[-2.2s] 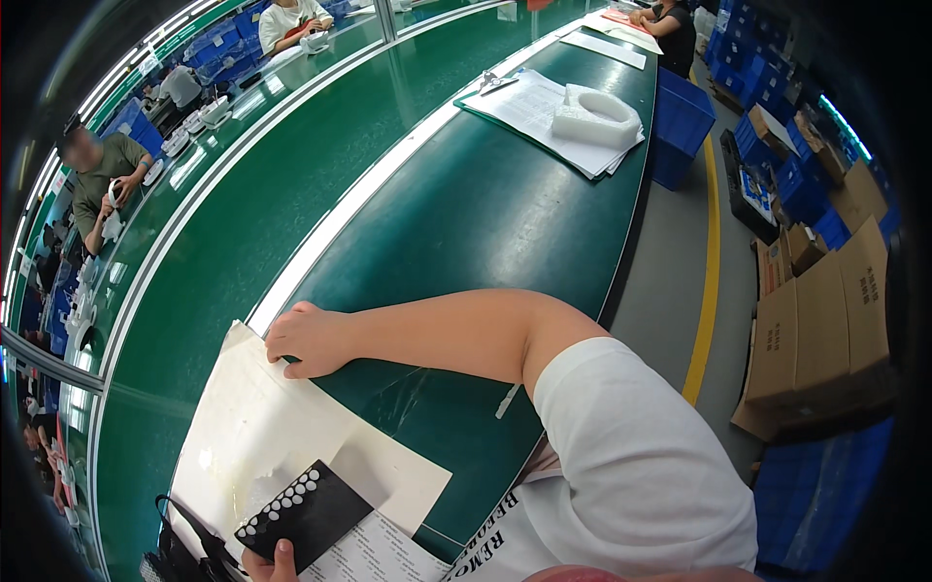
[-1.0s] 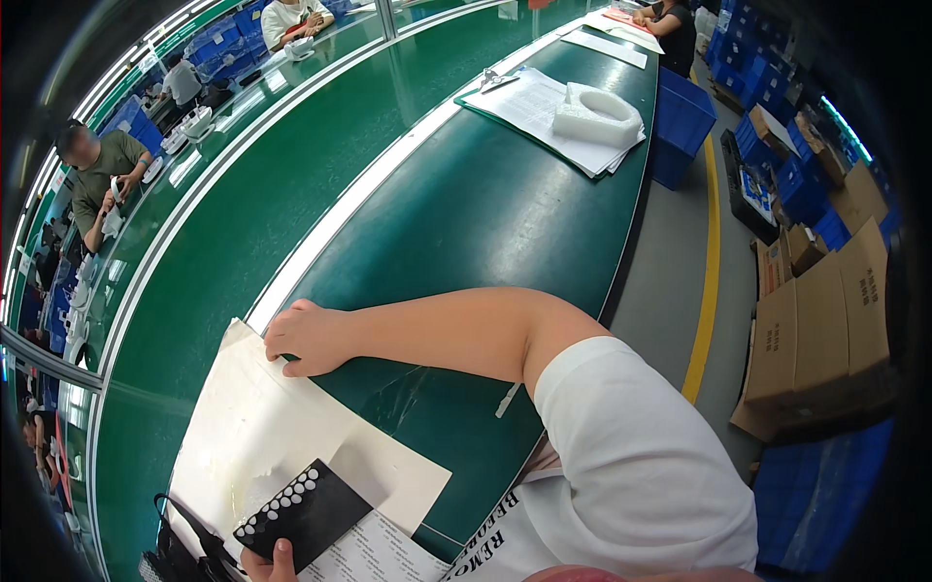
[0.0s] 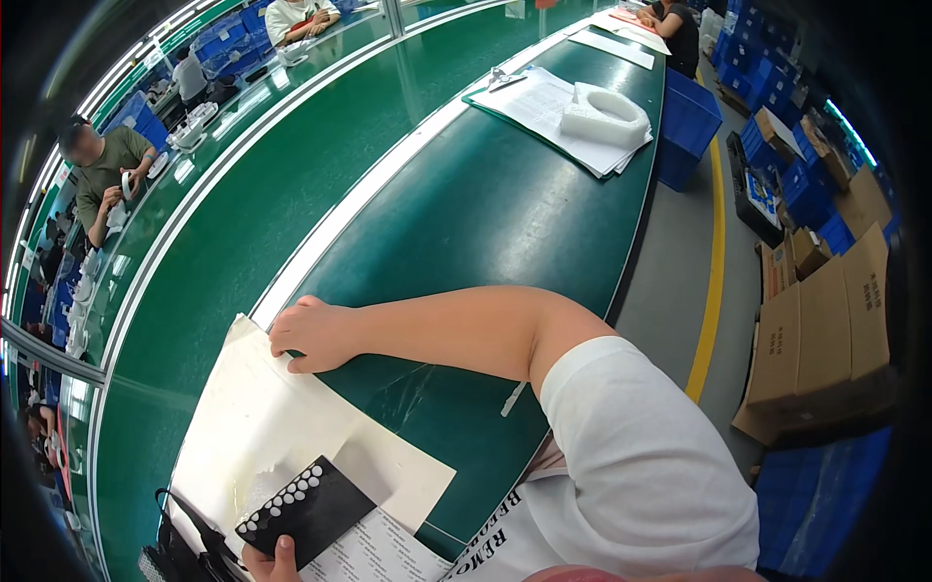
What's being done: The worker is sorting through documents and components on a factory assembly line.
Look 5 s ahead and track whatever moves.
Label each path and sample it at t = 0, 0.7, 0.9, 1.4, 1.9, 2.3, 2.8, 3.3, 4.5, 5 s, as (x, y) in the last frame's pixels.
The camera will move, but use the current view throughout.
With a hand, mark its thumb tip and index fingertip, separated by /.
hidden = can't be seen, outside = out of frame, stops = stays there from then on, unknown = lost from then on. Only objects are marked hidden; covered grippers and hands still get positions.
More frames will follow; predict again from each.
black adhesive sheet with white dots: (309, 514) (310, 509) (313, 506) (325, 504) (329, 493) (325, 497) (330, 490) (326, 495) (331, 493) (326, 499)
left hand: (282, 534)/(278, 517) (286, 528)/(282, 515) (287, 525)/(284, 518) (307, 522)/(296, 508) (313, 512)/(310, 514) (312, 512)/(310, 514) (314, 510)/(310, 507) (312, 512)/(312, 513) (316, 511)/(313, 521) (311, 515)/(312, 522)
right hand: (295, 370)/(283, 357) (299, 368)/(287, 355) (303, 365)/(290, 352) (317, 346)/(295, 335) unknown

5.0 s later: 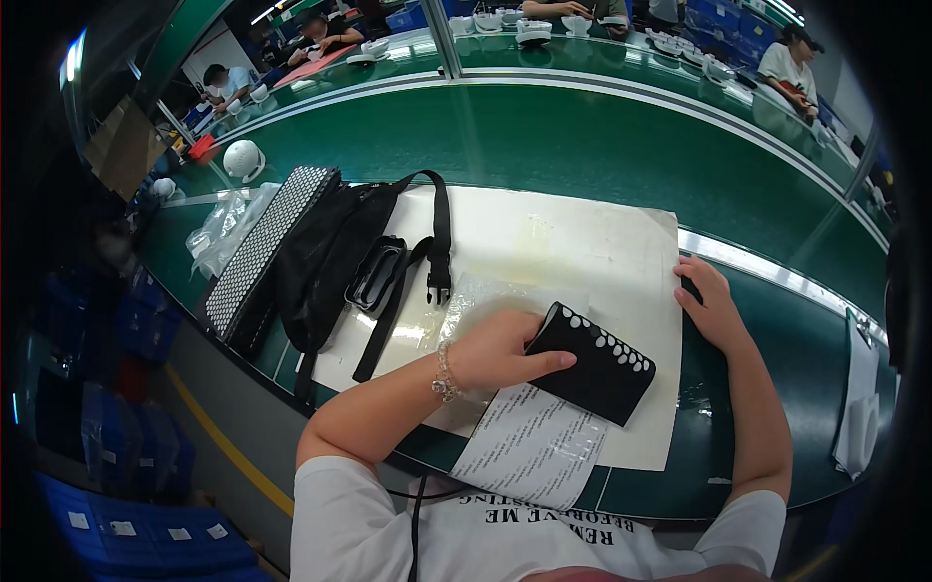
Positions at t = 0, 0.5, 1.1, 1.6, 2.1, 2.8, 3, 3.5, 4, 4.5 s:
black adhesive sheet with white dots: (587, 368) (576, 370) (570, 364) (567, 355) (546, 355) (571, 349) (581, 347) (576, 365) (575, 370) (562, 353)
left hand: (570, 362)/(535, 357) (552, 361)/(551, 346) (547, 353)/(543, 337) (547, 344)/(544, 327) (520, 339)/(510, 314) (569, 348)/(576, 336) (559, 350)/(567, 338) (553, 354)/(545, 343) (553, 359)/(552, 347) (540, 340)/(538, 322)

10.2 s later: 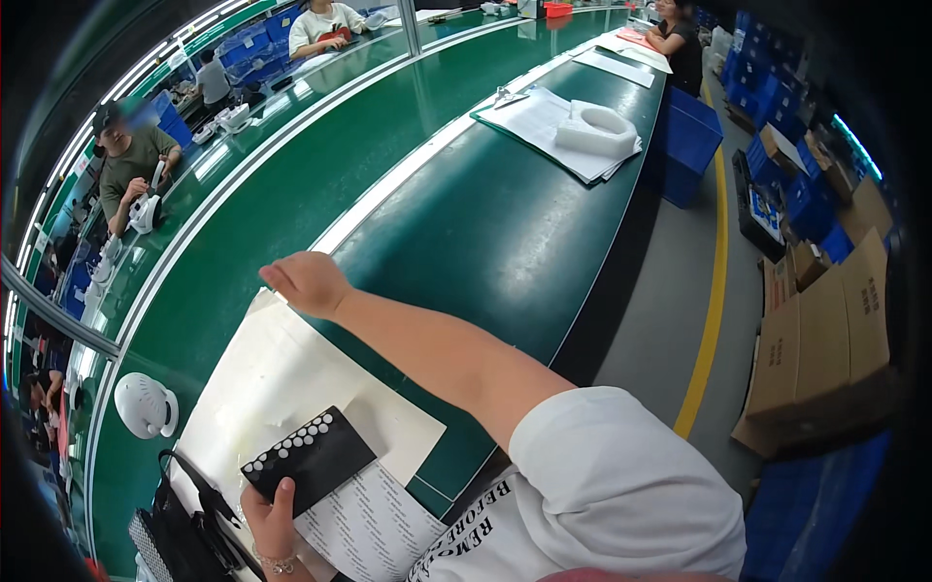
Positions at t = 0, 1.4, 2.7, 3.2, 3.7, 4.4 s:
black adhesive sheet with white dots: (312, 464) (310, 465) (312, 456) (327, 466) (354, 500) (389, 521)
white dome security camera: (146, 406) (146, 406) (146, 406) (146, 406) (215, 284) (227, 490)
left hand: (285, 477)/(284, 471) (285, 478)/(281, 468) (286, 471)/(279, 462) (315, 496)/(305, 492) (348, 534)/(332, 528) (377, 553)/(365, 540)
right hand: (263, 269)/(283, 284) (300, 232)/(315, 250) (270, 361)/(298, 351) (254, 356)/(255, 351) (239, 329)/(234, 313) (191, 452)/(165, 421)

